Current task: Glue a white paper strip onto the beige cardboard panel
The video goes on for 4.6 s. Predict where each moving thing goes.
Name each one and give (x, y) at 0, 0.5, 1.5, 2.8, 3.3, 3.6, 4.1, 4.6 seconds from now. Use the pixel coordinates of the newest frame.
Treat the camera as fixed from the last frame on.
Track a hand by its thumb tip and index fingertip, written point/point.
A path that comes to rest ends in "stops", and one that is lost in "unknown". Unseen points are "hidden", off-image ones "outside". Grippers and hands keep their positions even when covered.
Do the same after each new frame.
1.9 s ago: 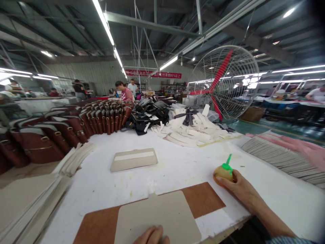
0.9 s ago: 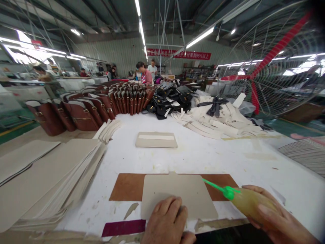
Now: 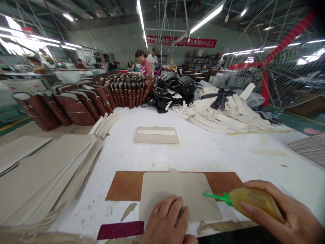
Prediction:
glue bottle with green nozzle: (251, 203) (245, 199) (237, 194) (241, 192) (220, 190) (208, 189) (188, 188) (177, 185)
left hand: (196, 235)/(186, 210) (197, 234)/(186, 209) (197, 242)/(186, 209) outside/(186, 209) (178, 232)/(177, 218) (142, 215)/(149, 209) (144, 215)/(151, 209) (146, 215)/(151, 211)
right hand: (241, 200)/(243, 190) (234, 193)/(237, 193) (224, 188)/(228, 187) (228, 186)/(233, 185) unknown

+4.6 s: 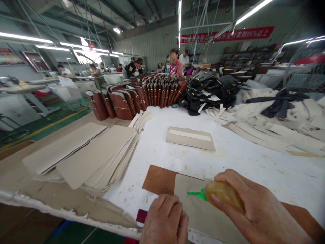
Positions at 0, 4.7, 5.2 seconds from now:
glue bottle with green nozzle: (222, 196) outside outside

